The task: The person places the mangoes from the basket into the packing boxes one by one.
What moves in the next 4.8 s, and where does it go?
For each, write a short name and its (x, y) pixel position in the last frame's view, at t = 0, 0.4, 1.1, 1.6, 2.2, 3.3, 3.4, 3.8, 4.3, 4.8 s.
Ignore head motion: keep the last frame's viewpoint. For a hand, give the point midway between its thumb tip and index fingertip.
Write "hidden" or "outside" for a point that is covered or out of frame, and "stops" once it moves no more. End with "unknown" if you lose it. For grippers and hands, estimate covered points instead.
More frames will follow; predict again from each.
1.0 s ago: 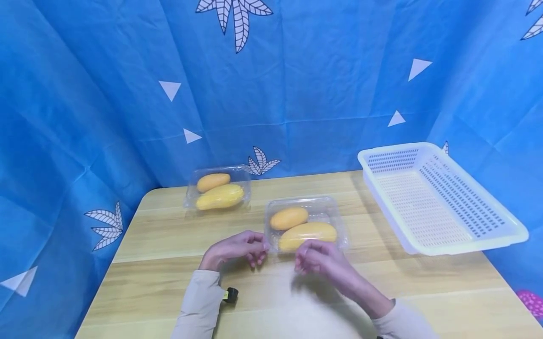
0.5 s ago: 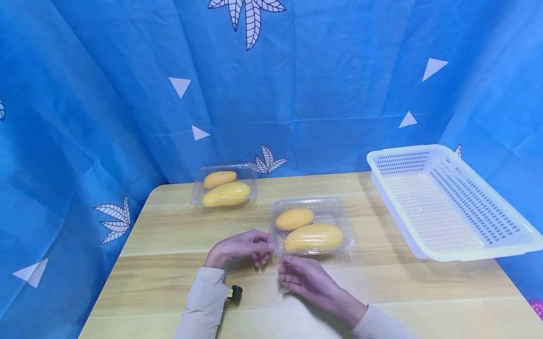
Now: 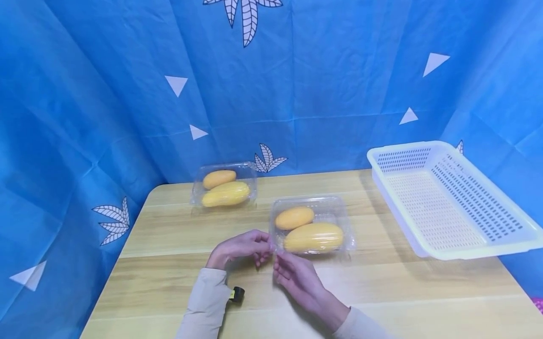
left hand: (269, 253) (272, 248) (271, 243) (266, 242) (268, 241) (274, 265) (284, 269) (330, 261) (340, 242) (343, 238)
right hand: (274, 254) (273, 248) (272, 244) (289, 250) (325, 246) (342, 234) (343, 234) (345, 235) (345, 237) (344, 239)

